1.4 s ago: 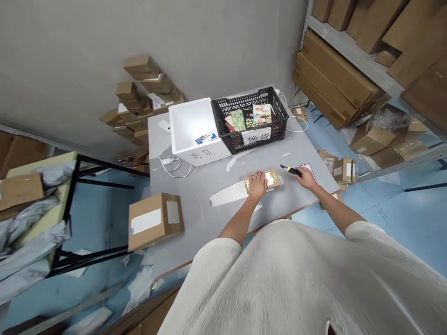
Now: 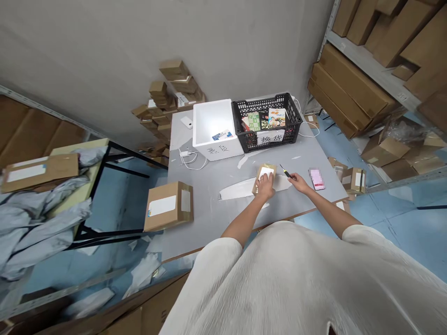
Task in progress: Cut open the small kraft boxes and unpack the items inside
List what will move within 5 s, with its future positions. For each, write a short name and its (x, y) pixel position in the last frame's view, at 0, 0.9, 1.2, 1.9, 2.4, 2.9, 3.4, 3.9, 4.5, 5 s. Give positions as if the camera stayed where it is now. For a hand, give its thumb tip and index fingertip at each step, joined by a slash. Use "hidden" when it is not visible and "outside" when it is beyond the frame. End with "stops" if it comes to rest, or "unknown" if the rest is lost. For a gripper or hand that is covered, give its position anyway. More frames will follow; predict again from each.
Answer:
black and yellow utility knife: (288, 174) (291, 180) (288, 179) (292, 187) (293, 188) (295, 183) (291, 188) (290, 188) (289, 186) (297, 177)
left hand: (271, 190)/(272, 174) (272, 191)/(273, 184) (272, 192)/(273, 184) (272, 192)/(273, 185) (272, 191)/(273, 184) (269, 183)/(271, 175) stops
right hand: (287, 178)/(289, 177) (292, 183)/(291, 182) (288, 182)/(288, 182) (290, 189)/(290, 190) (290, 190)/(291, 192) (293, 185)/(294, 185) (293, 191)/(290, 187) (292, 192)/(289, 187) (292, 190)/(290, 184) (300, 182)/(301, 175)

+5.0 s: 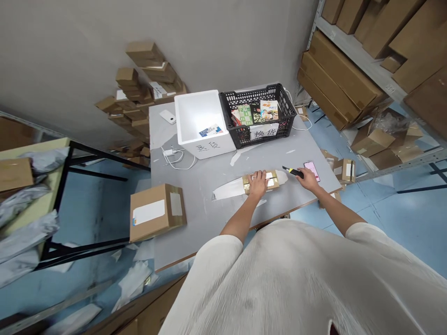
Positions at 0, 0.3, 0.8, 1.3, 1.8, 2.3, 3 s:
left hand: (267, 180)/(266, 170) (264, 187)/(259, 174) (255, 192)/(247, 182) (255, 189)/(248, 180) (256, 190)/(255, 184) (257, 192)/(258, 193) (256, 197)/(249, 189)
right hand: (296, 176)/(296, 170) (293, 178)/(294, 174) (292, 179)/(295, 175) (279, 176)/(278, 169) (275, 171)/(270, 165) (275, 172)/(271, 170) (271, 180)/(268, 169)

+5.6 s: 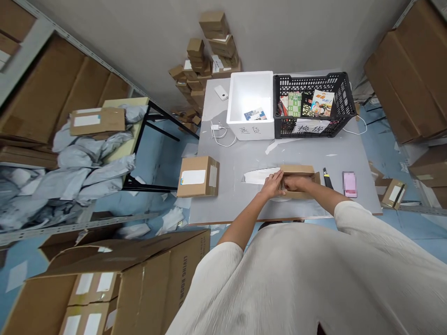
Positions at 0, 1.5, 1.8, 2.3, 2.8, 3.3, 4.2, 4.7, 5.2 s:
small kraft box: (297, 181) (296, 181) (296, 181) (299, 185) (296, 182) (295, 182) (296, 180) (277, 164) (251, 162)
translucent white wrapping sleeve: hidden hidden (291, 183) (302, 170) (315, 161) (322, 166) stops
yellow booklet: hidden hidden hidden (301, 170) (315, 162) (321, 167) stops
left hand: (284, 194)/(285, 171) (285, 194)/(286, 171) (284, 194)/(285, 171) (286, 194)/(285, 171) (284, 193)/(284, 170) (282, 193)/(282, 170) (287, 199)/(291, 177) (270, 180)/(271, 165) (253, 177)/(248, 165)
right hand: (290, 190)/(290, 191) (290, 187)/(290, 190) (294, 186)/(291, 182) (313, 166)/(310, 164) (326, 161)/(323, 158) (318, 172)/(316, 170) (311, 182)/(310, 179) (293, 170)/(294, 164) (267, 163)/(268, 159)

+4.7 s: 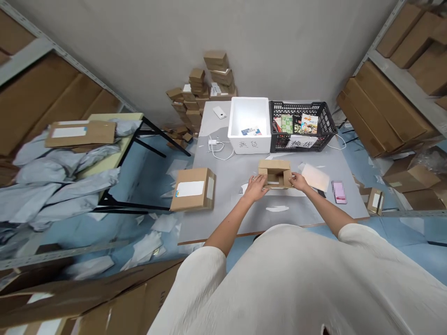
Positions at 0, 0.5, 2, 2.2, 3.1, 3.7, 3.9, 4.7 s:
small kraft box: (275, 174) (250, 174) stops
translucent white wrapping sleeve: (315, 177) (315, 177) (310, 176) (309, 170) (297, 183) (292, 183) (293, 184) (286, 187)
yellow booklet: (316, 178) (316, 178) (310, 176) (310, 171) (296, 184) (299, 183) (297, 184) (294, 187)
left hand: (269, 188)/(269, 175) (252, 187)/(247, 176) (303, 196)/(302, 190) (301, 196)/(300, 190) (291, 199)/(289, 192) (289, 195)/(289, 187) (288, 200)/(287, 194) (288, 200)/(287, 194)
right hand: (289, 179)/(289, 174) (264, 174)/(264, 171) (316, 188)/(312, 184) (316, 180)/(313, 180) (306, 185)/(310, 178) (291, 189)/(287, 192) (292, 196)/(289, 194) (298, 191)/(304, 189)

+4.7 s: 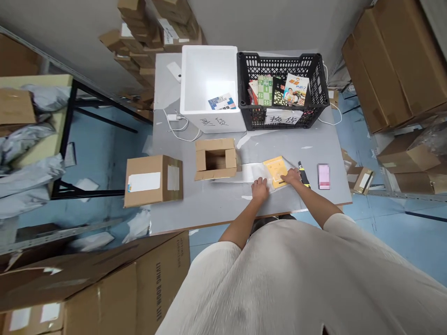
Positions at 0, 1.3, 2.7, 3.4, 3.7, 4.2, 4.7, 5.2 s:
translucent white wrapping sleeve: (265, 173) (270, 179) (266, 166) (223, 160) (223, 160) (223, 159) (214, 163) (217, 160)
yellow booklet: (277, 172) (277, 177) (287, 171) stops
left hand: (267, 188)/(268, 180) (266, 186)/(267, 181) (259, 173)/(265, 167) (224, 174)/(223, 163) (217, 171)/(222, 166) (220, 170)/(223, 165) (231, 165)/(234, 159) (268, 177)/(273, 171)
right hand: (280, 177)/(288, 174) (285, 182)/(283, 179) (268, 168)/(265, 164) (230, 164)/(226, 162) (231, 165)/(226, 159) (230, 171)/(224, 168) (255, 166)/(250, 164) (288, 176)/(284, 173)

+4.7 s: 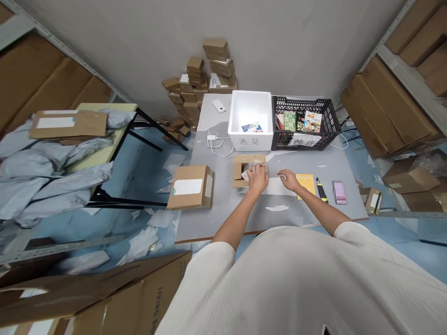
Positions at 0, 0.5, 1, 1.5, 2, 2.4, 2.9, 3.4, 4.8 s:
yellow booklet: (306, 185) (304, 185) (303, 184) (300, 186) (300, 187) (301, 180) (288, 187) (288, 187) (292, 184)
left hand: (265, 174)/(266, 169) (293, 187)/(297, 182) (300, 200)/(302, 196) (298, 204)/(298, 198) (296, 204)/(296, 197) (302, 188)/(303, 187) (284, 194)/(285, 189) (285, 200)/(282, 193) unknown
right hand: (281, 177)/(276, 176) (308, 188)/(304, 186) (312, 195)/(308, 191) (308, 194)/(306, 189) (309, 196)/(306, 190) (307, 190)/(305, 185) (299, 197)/(297, 194) (298, 197)/(296, 193) (303, 193)/(300, 190)

